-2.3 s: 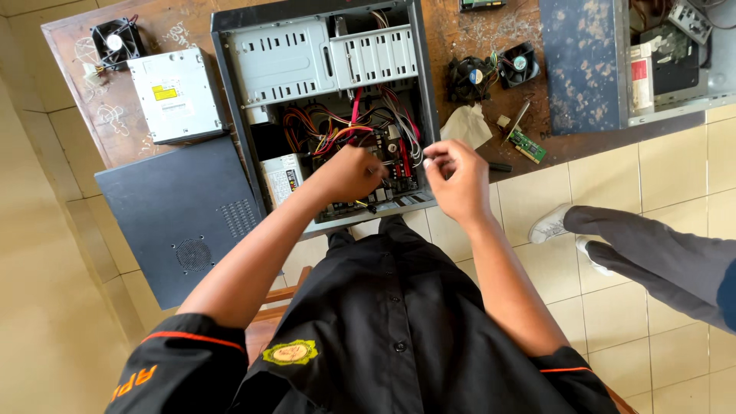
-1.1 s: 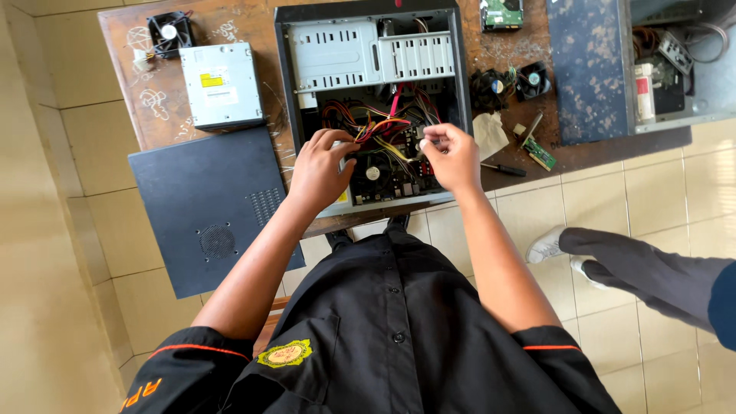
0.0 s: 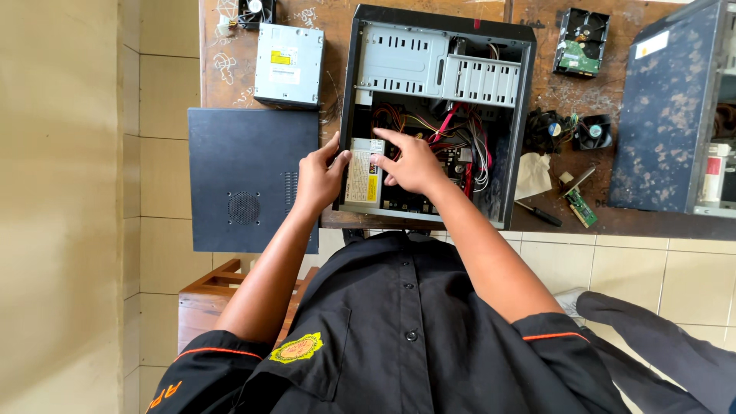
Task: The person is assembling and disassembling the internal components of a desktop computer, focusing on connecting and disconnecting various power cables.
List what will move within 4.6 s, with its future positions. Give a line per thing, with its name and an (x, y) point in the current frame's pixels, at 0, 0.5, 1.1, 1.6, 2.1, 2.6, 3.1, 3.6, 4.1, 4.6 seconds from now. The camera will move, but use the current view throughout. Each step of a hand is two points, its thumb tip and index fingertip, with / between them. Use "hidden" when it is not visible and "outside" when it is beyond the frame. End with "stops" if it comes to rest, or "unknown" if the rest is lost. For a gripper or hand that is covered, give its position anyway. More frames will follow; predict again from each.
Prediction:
left hand: (349, 151)/(341, 130) (344, 148)/(340, 130) (346, 146)/(340, 130) (343, 145)/(338, 129) (356, 138)/(341, 97) (353, 122)/(342, 97) (360, 120)/(347, 96) (364, 172)/(347, 134) (358, 166)/(339, 126) (277, 114)/(252, 91)
right hand: (376, 154)/(375, 129) (373, 155)/(370, 140) (373, 155)/(371, 141) (372, 155)/(371, 140) (441, 143)/(437, 131) (508, 146)/(534, 105) (508, 139)/(537, 98) (501, 179)/(519, 140) (494, 167)/(513, 134) (338, 103)/(335, 79)

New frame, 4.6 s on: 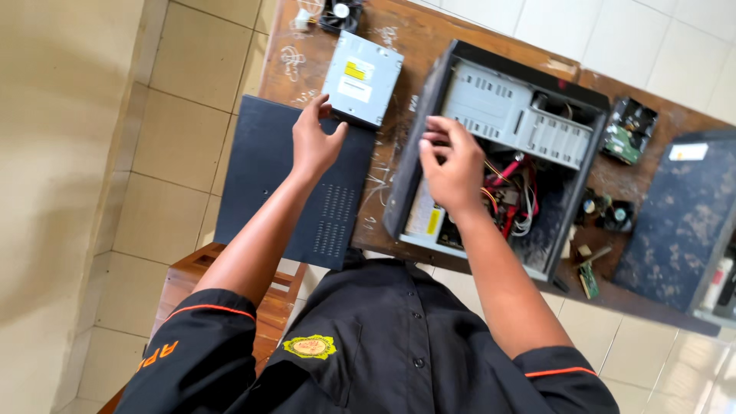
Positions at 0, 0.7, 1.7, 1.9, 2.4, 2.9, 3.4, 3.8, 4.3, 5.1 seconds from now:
silver optical drive: (362, 78) (365, 77) (321, 154) (321, 155) (322, 156) (317, 157) (253, 192) (273, 171) (336, 121) (346, 121)
black case side panel: (293, 184) (293, 184) (293, 184) (293, 184) (294, 182) (290, 184) (232, 222) (249, 200) (301, 151) (309, 150)
left hand: (344, 125)/(325, 96) (339, 97)/(329, 75) (293, 175)/(284, 155) (294, 175)/(284, 156) (251, 176)/(231, 175) (249, 184)/(227, 183) (193, 226)/(170, 229) (207, 206)/(184, 206) (261, 152)/(241, 143) (273, 147)/(246, 119)
right hand: (425, 142)/(430, 119) (364, 105)/(388, 98) (323, 190)/(343, 173) (323, 195)/(353, 172) (332, 193)/(364, 190) (332, 182)/(354, 189) (276, 218)/(301, 217) (295, 199)/(319, 199) (355, 149)/(377, 156) (361, 165)/(382, 141)

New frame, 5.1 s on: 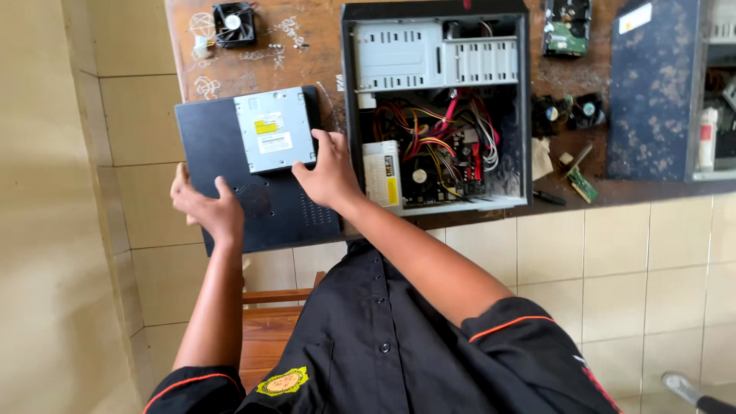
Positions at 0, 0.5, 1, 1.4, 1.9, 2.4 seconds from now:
black case side panel: (260, 170) (284, 171) stops
white tissue: (541, 159) (541, 159) (537, 158) (561, 159) (592, 144) (592, 144)
left hand: (220, 181)/(180, 165) (525, 234)/(538, 223) (548, 258)/(548, 245) (556, 242)/(557, 232) (553, 233)/(551, 210) (549, 230)/(546, 205)
right hand: (300, 166)/(314, 135) (549, 199)/(547, 194) (552, 191)/(540, 172) (582, 176)/(582, 161) (615, 183)/(621, 170) (586, 202)/(594, 187)

